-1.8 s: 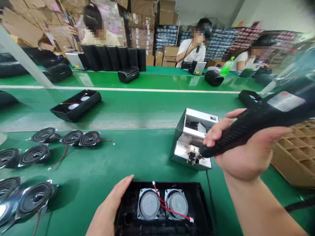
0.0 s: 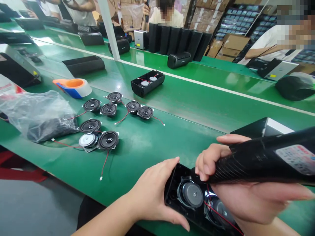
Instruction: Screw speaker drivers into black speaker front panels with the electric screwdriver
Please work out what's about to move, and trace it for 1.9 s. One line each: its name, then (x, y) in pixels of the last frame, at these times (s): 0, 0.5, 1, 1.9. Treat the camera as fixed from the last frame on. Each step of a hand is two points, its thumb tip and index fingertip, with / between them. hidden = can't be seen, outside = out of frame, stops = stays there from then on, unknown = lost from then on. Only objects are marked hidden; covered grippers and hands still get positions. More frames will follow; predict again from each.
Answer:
black electric screwdriver: (261, 161) (258, 154) (237, 161) hidden
left hand: (191, 235)/(181, 159) outside/(181, 160) (189, 227)/(180, 158) (183, 219)/(178, 156)
right hand: outside/(220, 141) (291, 205)/(207, 150) (248, 197)/(201, 160) unknown

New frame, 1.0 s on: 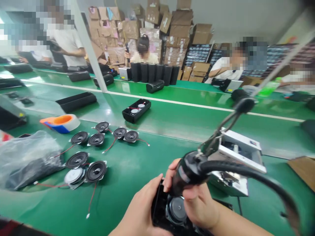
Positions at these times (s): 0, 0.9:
black electric screwdriver: (190, 172) (314, 146)
right hand: (191, 197)/(171, 175) outside/(275, 140)

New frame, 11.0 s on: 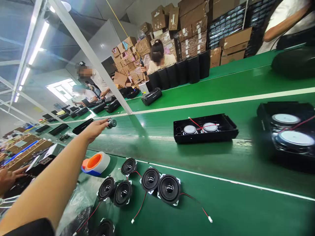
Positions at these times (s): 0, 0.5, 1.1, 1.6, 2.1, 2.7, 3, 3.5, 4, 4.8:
speaker driver with red wire: (112, 123) outside hidden hidden hidden hidden hidden hidden hidden hidden
left hand: (113, 121)/(111, 120) outside outside outside outside outside outside unknown

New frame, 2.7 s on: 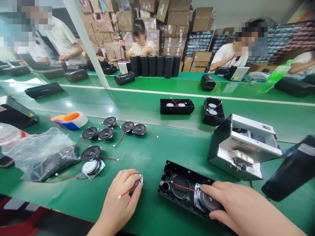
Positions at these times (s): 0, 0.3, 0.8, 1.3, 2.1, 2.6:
speaker driver with red wire: (135, 184) (134, 184) (146, 186) (186, 188) (184, 185) (183, 185)
left hand: (139, 182)/(142, 180) (138, 183)/(142, 177) (145, 191)/(156, 174) (182, 193)/(189, 185) (177, 191)/(184, 187) (178, 191)/(186, 184)
right hand: (220, 211)/(201, 192) (200, 192)/(198, 194) (212, 200)/(205, 203) (219, 207)/(203, 197) (215, 208)/(202, 198) (215, 209)/(202, 199)

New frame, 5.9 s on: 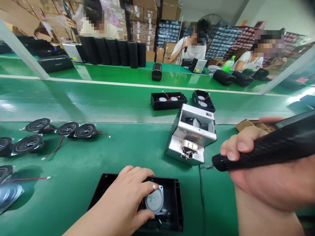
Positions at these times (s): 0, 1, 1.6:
black electric screwdriver: (273, 144) (218, 171) (211, 160)
left hand: (148, 213)/(158, 193) (154, 216)/(157, 197) (155, 218)/(157, 195)
right hand: outside/(258, 122) (229, 162)/(185, 151) (236, 175)/(177, 154)

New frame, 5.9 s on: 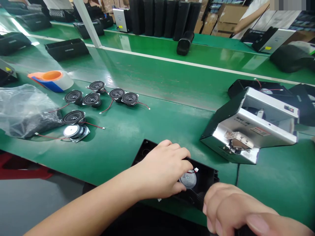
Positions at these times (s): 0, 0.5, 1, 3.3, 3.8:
left hand: (185, 186)/(187, 173) (183, 186)/(187, 173) (186, 190)/(192, 177) (152, 188)/(153, 137) (156, 187)/(156, 137)

